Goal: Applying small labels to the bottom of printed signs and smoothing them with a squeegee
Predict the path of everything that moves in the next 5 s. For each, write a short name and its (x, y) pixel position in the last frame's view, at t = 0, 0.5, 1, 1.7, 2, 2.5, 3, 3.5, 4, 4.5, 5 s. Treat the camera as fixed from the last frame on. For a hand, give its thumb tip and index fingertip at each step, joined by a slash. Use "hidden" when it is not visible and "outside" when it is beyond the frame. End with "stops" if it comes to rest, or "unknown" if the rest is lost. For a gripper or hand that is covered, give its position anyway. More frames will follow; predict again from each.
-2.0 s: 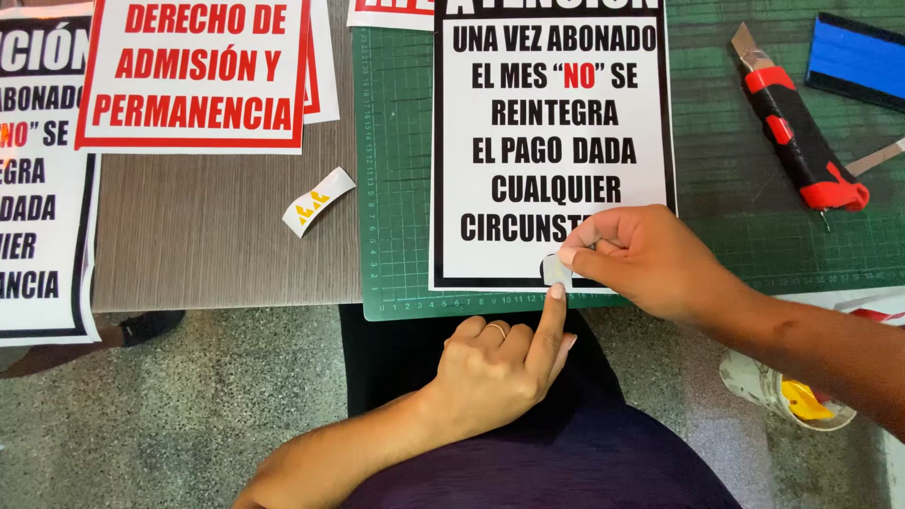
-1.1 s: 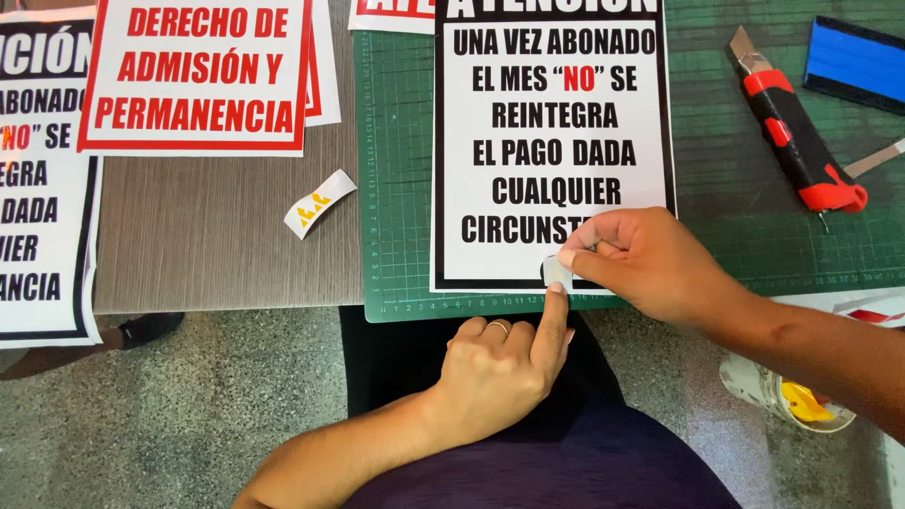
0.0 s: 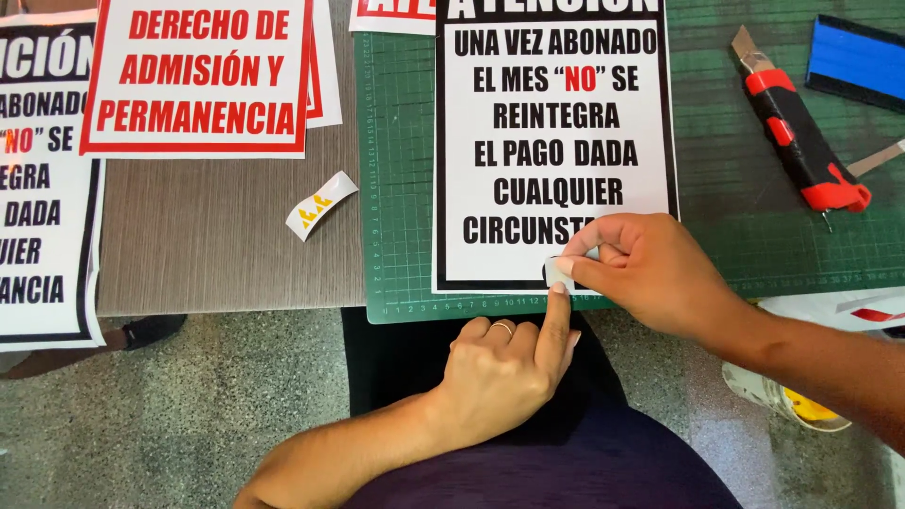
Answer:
left hand: (579, 331)/(560, 286) (578, 328)/(559, 287) (578, 327)/(559, 287) (578, 327)/(559, 285) (578, 326)/(558, 281) (544, 316)/(553, 288) (541, 316)/(549, 286) (532, 318)/(548, 287) stops

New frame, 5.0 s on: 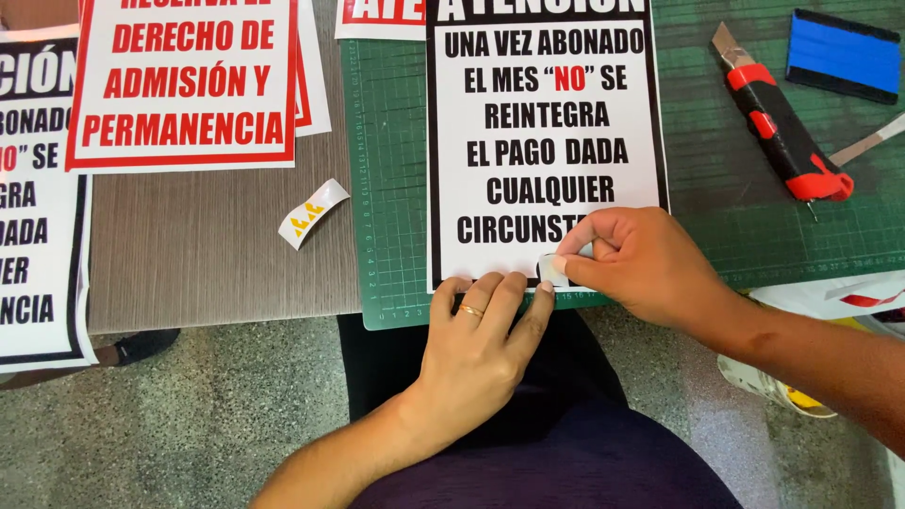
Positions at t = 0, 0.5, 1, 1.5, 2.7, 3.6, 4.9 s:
blue squeegee: (844, 55) (844, 55) (844, 55) (844, 55) hidden (599, 302) (600, 216)
left hand: (524, 320)/(545, 284) (526, 320)/(545, 285) (529, 316)/(546, 284) (524, 323)/(534, 309) (513, 315)/(540, 295) (517, 326)/(535, 303) (515, 318)/(538, 290)
right hand: (563, 262)/(566, 263) (561, 265)/(564, 263) (564, 251)/(591, 233) (865, 89)/(868, 34) unknown

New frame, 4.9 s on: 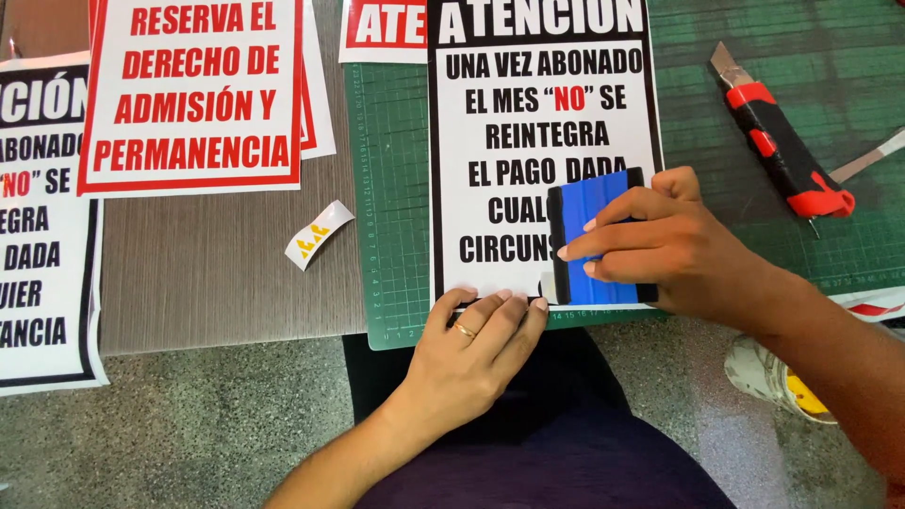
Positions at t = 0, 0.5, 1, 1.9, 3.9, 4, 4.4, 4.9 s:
blue squeegee: (601, 238) (593, 242) (606, 239) (624, 261) hidden hidden outside outside
left hand: (519, 332)/(541, 304) (522, 330)/(540, 306) (525, 331)/(542, 308) (521, 335)/(538, 312) (541, 336)/(539, 310) (535, 327)/(538, 296) (545, 314)/(537, 277) (546, 313)/(541, 275)
right hand: (607, 244)/(604, 280) (593, 247)/(591, 281) (602, 251)/(606, 280) (645, 262)/(597, 255) unknown

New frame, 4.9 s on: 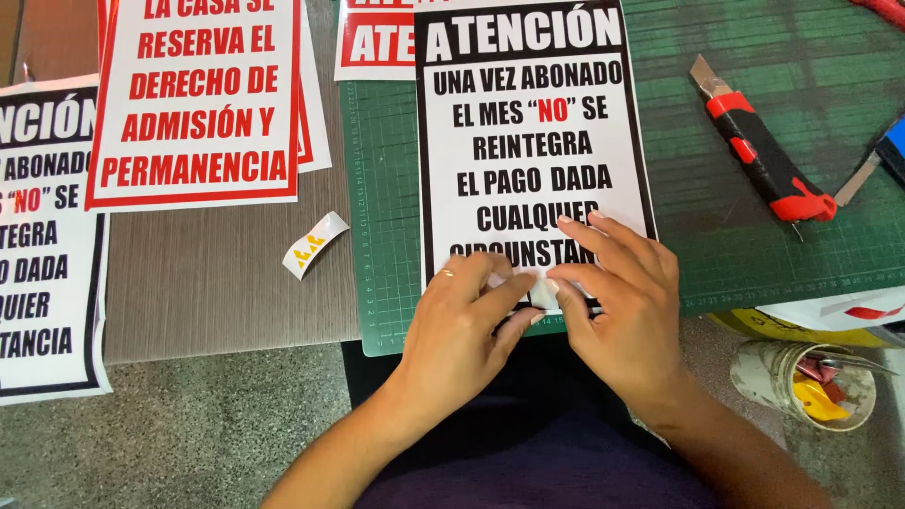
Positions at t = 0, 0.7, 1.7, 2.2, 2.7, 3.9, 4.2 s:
small piece of transfer tape: (544, 293) (542, 293) (547, 321) (757, 177) (762, 174) (748, 177) (743, 176)
left hand: (537, 312)/(532, 275) (539, 308)/(536, 258) (547, 348)/(533, 260) (541, 346)/(505, 233) (433, 357)/(410, 377) (404, 262)/(370, 210) (405, 264)/(371, 213)
right hand: (559, 276)/(550, 277) (565, 285)/(551, 287) (573, 326)/(563, 332) (721, 291)/(761, 201) (714, 276)/(766, 195) (709, 268)/(753, 197) (707, 266)/(749, 194)

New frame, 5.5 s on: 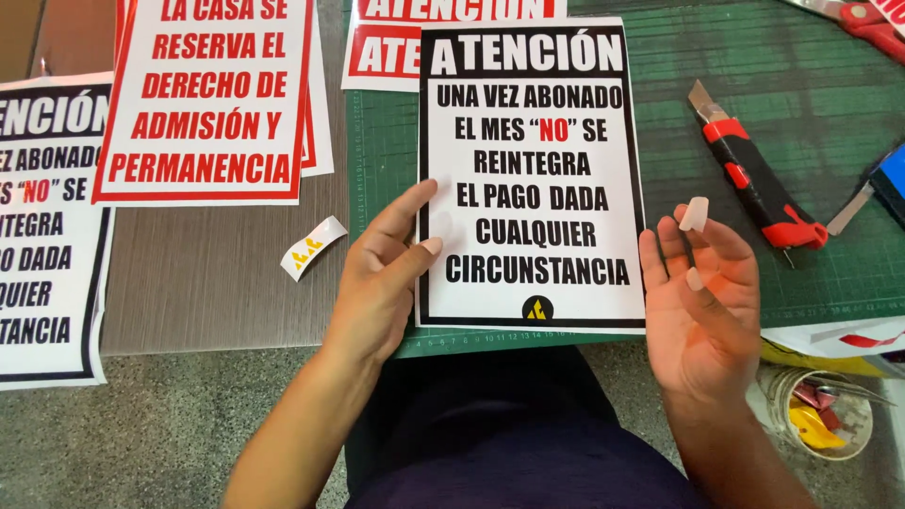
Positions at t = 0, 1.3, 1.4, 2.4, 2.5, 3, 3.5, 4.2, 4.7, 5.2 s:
black-bordered ATENCIÓN sign: (530, 173) (517, 190) (468, 173) (187, 98) stops
small piece of transfer tape: (694, 215) (772, 211) (842, 237) (671, 266) (667, 268) (667, 279) (658, 163) (563, 257) (536, 263) (519, 261)
white backing strip with yellow labels: (312, 247) (312, 247) (313, 248) (313, 256) (317, 250) (545, 242) (564, 233) (528, 267) (512, 268) (510, 272)
left hand: (436, 242)/(430, 185) (427, 219)/(427, 142) (355, 198)/(333, 120) (320, 279)/(308, 262) (316, 268)/(312, 263) (418, 254)/(432, 238) (519, 261)/(534, 243) (500, 279)/(513, 276) (496, 281)/(522, 278) (504, 268)/(502, 282)
right hand: (689, 284)/(710, 229) (696, 287)/(776, 233) (725, 292)/(829, 252) (681, 283)/(691, 277) (672, 276)/(684, 283) (683, 279)/(690, 281) (592, 274)/(657, 184) (574, 253)/(570, 247) (544, 273)/(547, 255) (527, 257)/(526, 253)

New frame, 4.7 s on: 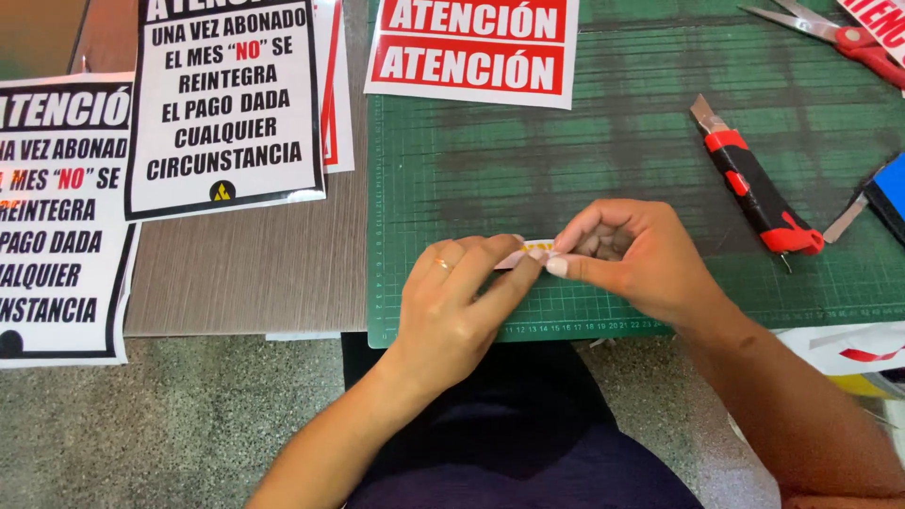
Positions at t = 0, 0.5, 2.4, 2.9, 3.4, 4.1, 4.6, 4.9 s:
small piece of transfer tape: (546, 256) (530, 253) stops
blue squeegee: (888, 198) (888, 198) (867, 198) hidden hidden (572, 259) stops
left hand: (509, 267)/(534, 265) (517, 255)/(514, 269) (500, 298)/(532, 273) (510, 305)/(528, 281) (525, 304)/(527, 273) (548, 335)/(530, 271) stops
right hand: (553, 266)/(556, 249) (537, 250)/(536, 246) (865, 159)/(860, 189) unknown

